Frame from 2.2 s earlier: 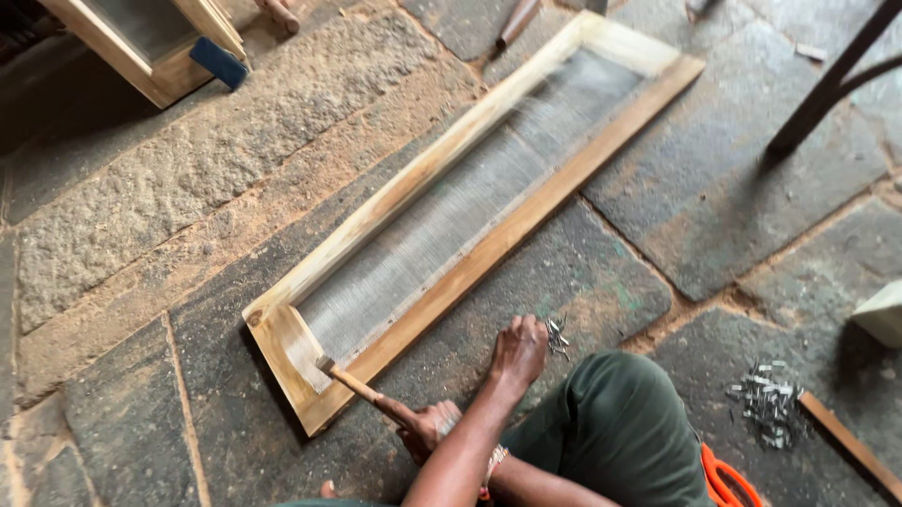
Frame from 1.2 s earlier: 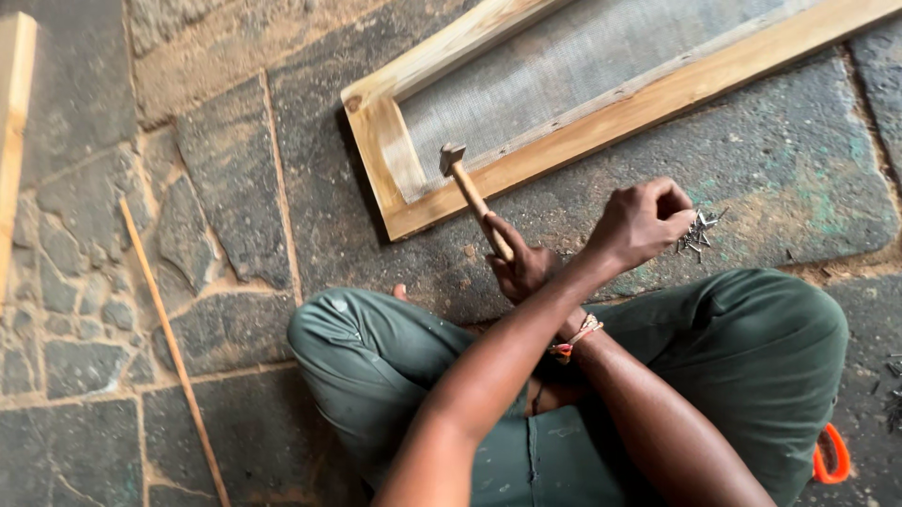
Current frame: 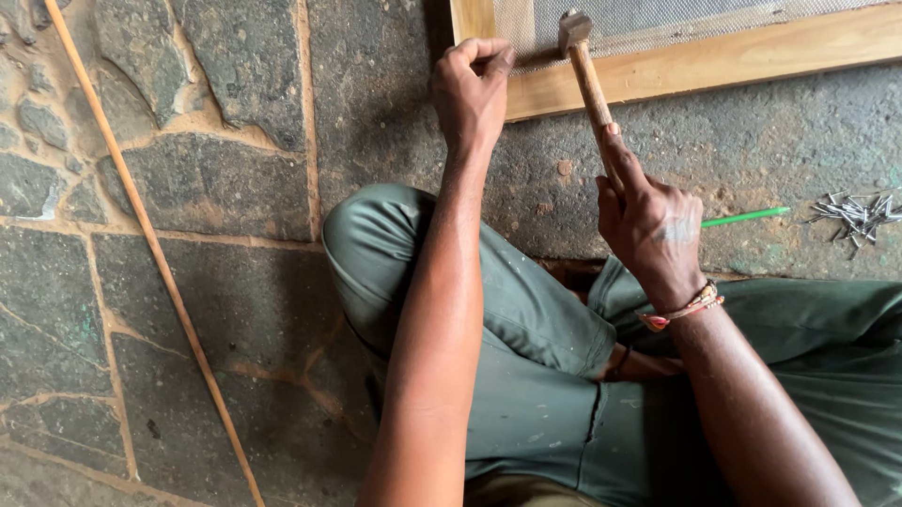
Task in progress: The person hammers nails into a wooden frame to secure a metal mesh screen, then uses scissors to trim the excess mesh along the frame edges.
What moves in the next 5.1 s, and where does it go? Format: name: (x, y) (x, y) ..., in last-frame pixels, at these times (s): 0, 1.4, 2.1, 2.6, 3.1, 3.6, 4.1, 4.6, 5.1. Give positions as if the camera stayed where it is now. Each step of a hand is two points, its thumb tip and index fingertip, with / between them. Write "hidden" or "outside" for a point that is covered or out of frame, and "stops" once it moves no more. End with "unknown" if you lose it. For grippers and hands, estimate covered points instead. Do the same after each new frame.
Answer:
wooden-handled hammer: (596, 106) (630, 226) stops
orange-handled scissors: (886, 471) (886, 471) (892, 467) outside (579, 183) (579, 154) (556, 175) (545, 169) (542, 125)
left hand: (507, 50)/(502, 52) (578, 134)/(573, 133) (719, 246)/(705, 236) outside (614, 170)/(580, 173) (519, 15)/(490, 21) (527, 18)/(498, 5) (530, 33)/(504, 41) (528, 29)/(510, 37)
right hand: (603, 183)/(613, 128) outside (893, 505)/(877, 492) outside (578, 266)/(601, 219) (561, 212)/(554, 208) (561, 214)/(547, 230) (547, 215)/(533, 220) (540, 177)/(531, 174)

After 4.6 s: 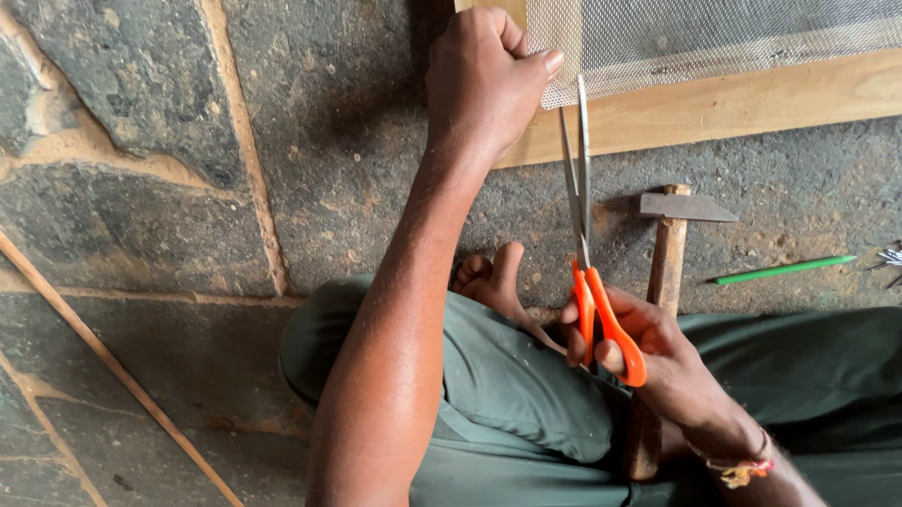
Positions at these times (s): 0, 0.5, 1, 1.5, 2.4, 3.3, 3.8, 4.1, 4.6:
orange-handled scissors: (585, 261) (579, 191) (575, 179) (577, 176) (581, 172) (585, 183) stops
narrow strip of wire mesh: (555, 49) (550, 35) (548, 22) (548, 22) (547, 21) (551, 13) stops
left hand: (555, 52)/(521, 68) (556, 52)/(532, 66) (563, 79)/(540, 76) (563, 76)/(558, 94) (560, 78)/(557, 99) (568, 75)/(562, 92) stops
right hand: (604, 353)/(565, 315) (584, 286)/(559, 252) (578, 275)/(557, 250) (583, 267)/(559, 250) (600, 265)/(567, 257) (616, 276)/(574, 270) (589, 280)/(577, 274) (594, 279)/(579, 273) (580, 281)/(582, 274)

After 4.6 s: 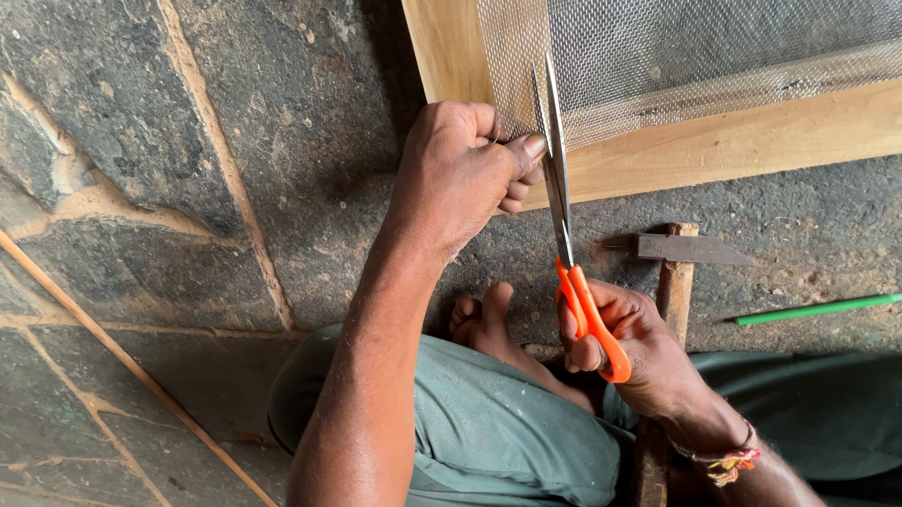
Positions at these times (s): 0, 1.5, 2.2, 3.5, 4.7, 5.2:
orange-handled scissors: (564, 249) (565, 240) (575, 312) (569, 229) (561, 200) (565, 203)
narrow strip of wire mesh: (513, 70) (513, 67) (516, 62) (507, 43) stops
left hand: (535, 137)/(536, 154) (534, 143)/(527, 166) (520, 127)/(491, 169) (522, 142)/(513, 178) (516, 140)/(514, 174) (515, 146)/(507, 181)
right hand: (564, 350)/(572, 334) (564, 334)/(576, 327) (587, 418)/(566, 390) (574, 339)/(567, 309) (584, 309)/(572, 287) (565, 301)/(578, 291)

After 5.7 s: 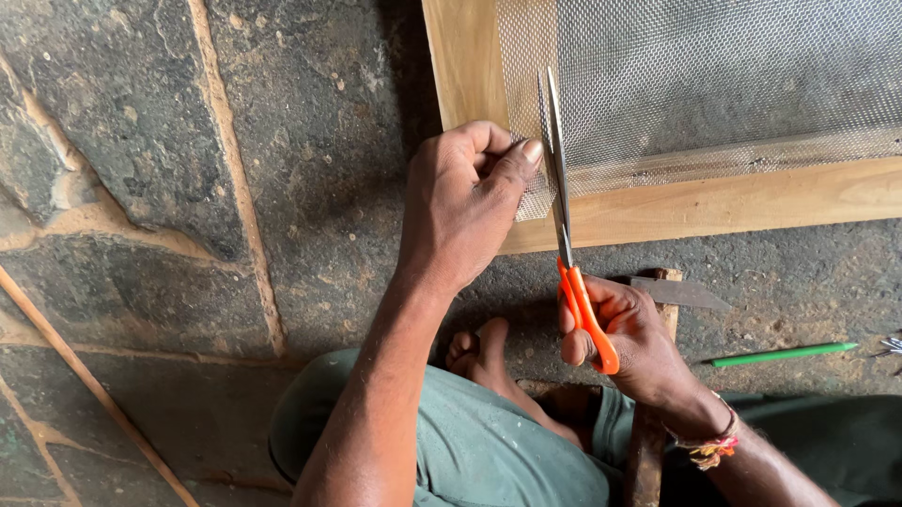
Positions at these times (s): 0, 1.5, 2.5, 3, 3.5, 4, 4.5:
orange-handled scissors: (564, 246) (562, 234) (561, 229) (561, 208) (559, 207) (559, 195) (561, 187)
narrow strip of wire mesh: (526, 110) (525, 87) (527, 81) (523, 81) (526, 68) stops
left hand: (534, 144)/(531, 172) (528, 98)/(532, 125) (527, 101)/(527, 133) (524, 100)/(524, 135) (530, 86)/(522, 106) (529, 35)/(525, 66) (523, 31)/(524, 53)
right hand: (563, 343)/(568, 330) (552, 331)/(555, 318) (550, 329)/(555, 312) (553, 307)/(551, 292) (544, 305)/(550, 295) (547, 299)/(549, 287) (548, 287)/(556, 288)

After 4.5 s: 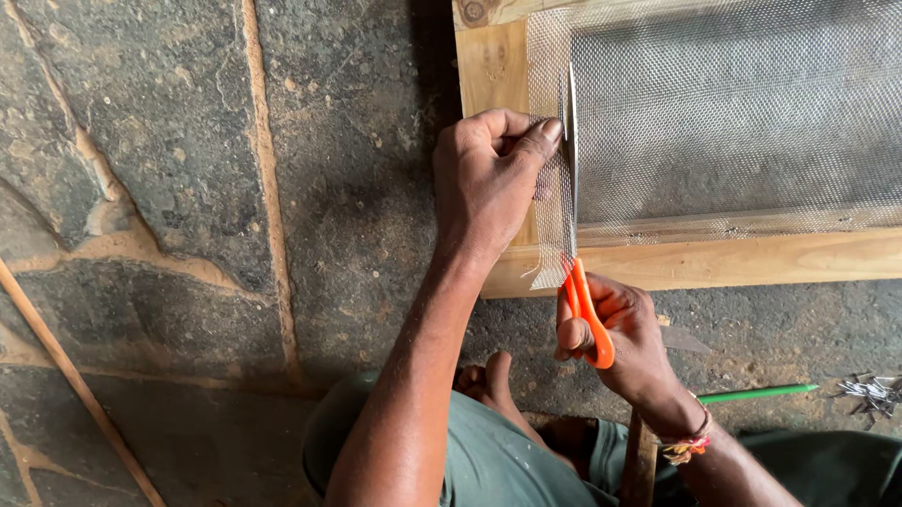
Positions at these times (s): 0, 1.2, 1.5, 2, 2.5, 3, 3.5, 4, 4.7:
orange-handled scissors: (574, 242) (569, 219) (571, 222) (576, 203) (572, 201) (571, 202) (570, 185) (571, 185) (571, 167)
narrow strip of wire mesh: (550, 152) (547, 153) (546, 128) (548, 146) (546, 144) (547, 145) (546, 148) stops
left hand: (552, 122)/(549, 136) (547, 120)/(553, 132) (549, 84)/(547, 90) (547, 73)/(549, 84) (545, 74)/(550, 84) (545, 75)/(549, 83) (547, 74)/(557, 85) (546, 72)/(555, 81) (542, 80)/(551, 91)
right hand: (564, 329)/(566, 328) (559, 303)/(560, 307) (560, 311)/(560, 305) (568, 289)/(561, 288) (564, 286)/(561, 291) (561, 288)/(561, 292) (568, 272)/(558, 282) (566, 270)/(557, 277) (566, 252)/(556, 261)

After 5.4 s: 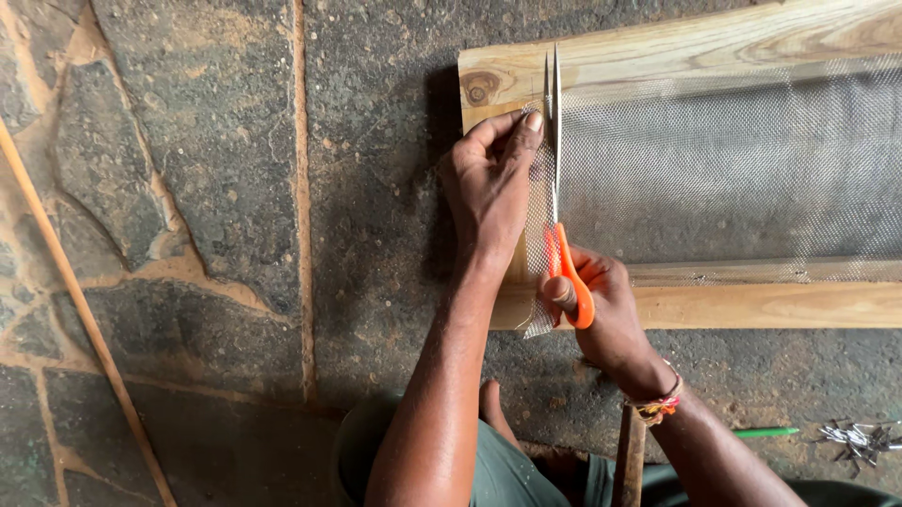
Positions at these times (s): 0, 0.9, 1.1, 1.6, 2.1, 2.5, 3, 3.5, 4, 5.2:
orange-handled scissors: (554, 211) (552, 198) (551, 196) (551, 186) (559, 182) (716, 130) (611, 133) outside outside outside
narrow strip of wire mesh: (536, 211) (530, 204) (532, 205) (536, 206) (530, 204) (396, 166) (396, 166) (396, 166) (396, 166) hidden
left hand: (534, 117)/(536, 120) (528, 111)/(534, 115) (528, 111)/(535, 114) (528, 109)/(539, 112) (503, 103)/(512, 110) (427, 113)/(316, 89) (545, 203)/(443, 137) (553, 205)/(442, 135) (575, 239)/(465, 174) (823, 388)/(855, 402)

